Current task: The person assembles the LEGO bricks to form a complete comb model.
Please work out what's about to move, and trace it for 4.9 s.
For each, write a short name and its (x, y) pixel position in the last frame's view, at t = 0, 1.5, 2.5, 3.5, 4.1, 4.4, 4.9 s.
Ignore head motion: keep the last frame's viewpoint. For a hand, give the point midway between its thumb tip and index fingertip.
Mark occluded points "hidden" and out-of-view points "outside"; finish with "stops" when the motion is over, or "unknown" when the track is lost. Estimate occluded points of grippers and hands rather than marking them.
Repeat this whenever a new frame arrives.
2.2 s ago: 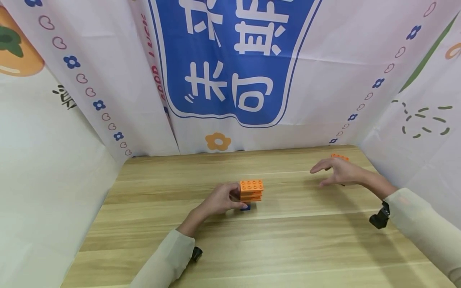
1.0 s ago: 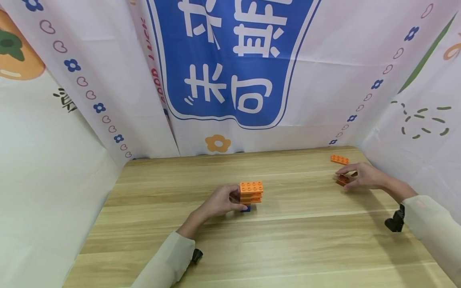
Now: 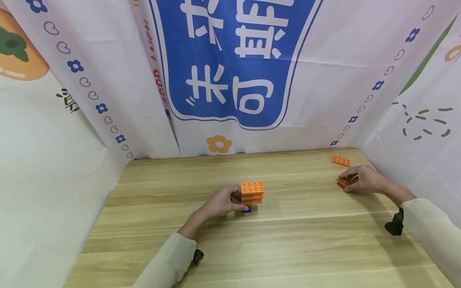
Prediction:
brown square LEGO brick: (344, 182) (321, 178) (294, 178) (267, 181) (253, 184) (249, 183) (248, 182)
right hand: (334, 185) (311, 180) (285, 182) (258, 185) (244, 187) (239, 187) (238, 185)

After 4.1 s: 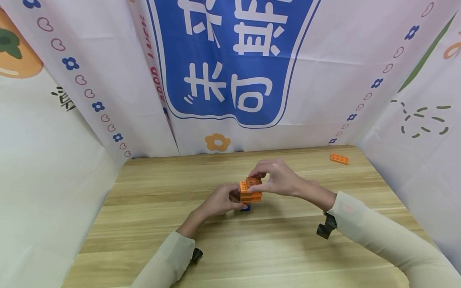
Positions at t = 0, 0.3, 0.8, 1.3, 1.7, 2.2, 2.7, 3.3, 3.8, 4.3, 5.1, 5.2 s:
right hand: (243, 186) (238, 185) (237, 184) (239, 183) (239, 184) (239, 184) (238, 184) (244, 182) (262, 178) (278, 173) (298, 167) (301, 166)

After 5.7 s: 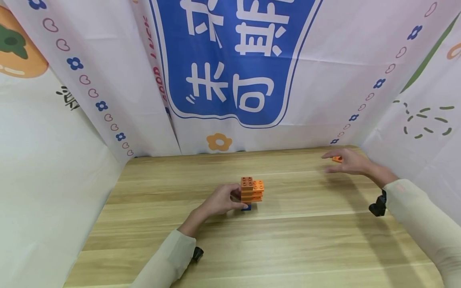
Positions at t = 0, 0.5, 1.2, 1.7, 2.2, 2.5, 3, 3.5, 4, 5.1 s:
flat orange LEGO plate: (339, 159) (342, 160) (341, 159) (341, 160) (339, 164) (337, 166) (334, 169) (331, 171) (326, 169) (304, 167)
right hand: (317, 164) (326, 163) (329, 162) (329, 163) (328, 166) (326, 168) (323, 171) (321, 172) (315, 170) (293, 168)

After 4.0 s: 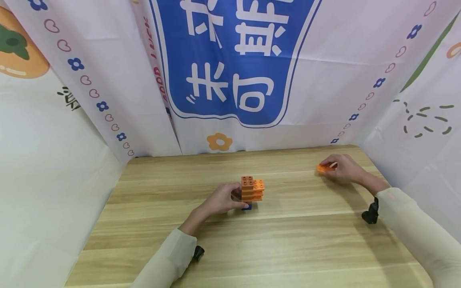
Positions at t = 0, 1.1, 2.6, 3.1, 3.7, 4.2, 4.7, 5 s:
flat orange LEGO plate: (326, 169) (303, 166) (274, 171) (266, 174) (259, 178) (258, 177) stops
right hand: (315, 170) (293, 168) (263, 174) (254, 177) (248, 181) (247, 181) (243, 181) (243, 181)

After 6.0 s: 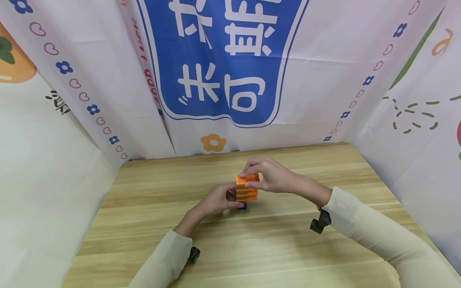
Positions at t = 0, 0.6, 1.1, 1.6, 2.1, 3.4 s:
orange and brown LEGO comb assembly with blue handle: (246, 195) (245, 195) (244, 193) (242, 186) (241, 185) (238, 183)
brown square LEGO brick: (241, 186) (242, 185) (242, 181) (240, 170) (239, 164) (235, 165)
flat orange LEGO plate: (248, 178) (248, 178) (247, 175) (245, 164) (244, 158) (239, 161)
left hand: (237, 198) (238, 198) (237, 196) (232, 187) (231, 180) (231, 179)
right hand: (236, 182) (242, 183) (244, 181) (242, 173) (241, 166) (238, 165)

